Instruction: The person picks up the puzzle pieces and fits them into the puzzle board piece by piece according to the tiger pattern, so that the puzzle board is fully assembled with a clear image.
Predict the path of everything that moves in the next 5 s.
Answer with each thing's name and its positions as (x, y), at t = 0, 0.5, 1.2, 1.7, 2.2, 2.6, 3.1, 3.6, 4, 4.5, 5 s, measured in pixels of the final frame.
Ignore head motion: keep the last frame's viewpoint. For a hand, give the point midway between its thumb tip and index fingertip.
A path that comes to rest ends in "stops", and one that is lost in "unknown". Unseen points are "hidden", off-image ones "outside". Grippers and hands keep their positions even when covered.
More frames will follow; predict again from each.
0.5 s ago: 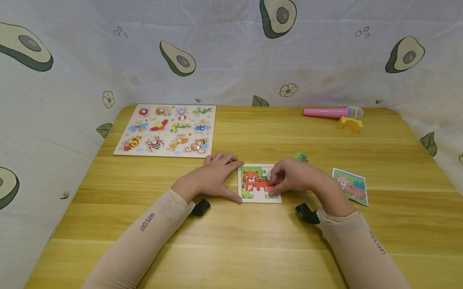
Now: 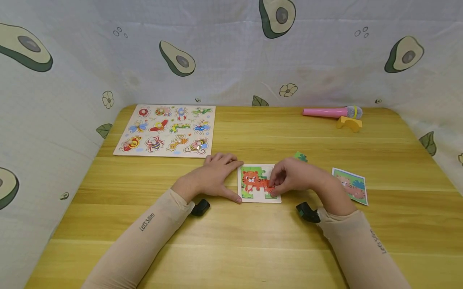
orange and green tiger-belly puzzle piece: hidden hidden (303, 173) (303, 174) (302, 174) (297, 175) (281, 180) (265, 189) (259, 193) stops
right hand: (280, 193) (287, 185) (314, 177) (314, 178) (314, 178) (309, 180) (295, 184) (278, 193) (272, 198) (271, 197) (266, 196)

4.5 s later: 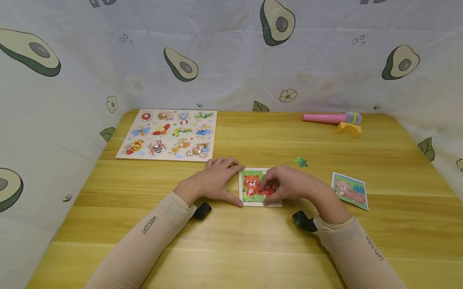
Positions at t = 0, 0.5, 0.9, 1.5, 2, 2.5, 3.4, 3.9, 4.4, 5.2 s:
right hand: (272, 200) (267, 199) (268, 199) (270, 199) (267, 198) (268, 199) (310, 162) (309, 162) (309, 164) (308, 166)

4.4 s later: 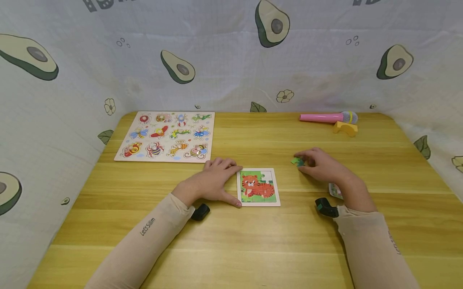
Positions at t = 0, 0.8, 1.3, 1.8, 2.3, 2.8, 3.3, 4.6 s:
green puzzle piece with blue leaves: (298, 162) (294, 166) (295, 167) (292, 166) (269, 174) (267, 177) stops
right hand: (306, 163) (305, 165) (305, 167) (304, 165) (283, 174) (279, 177) (277, 178) (274, 180)

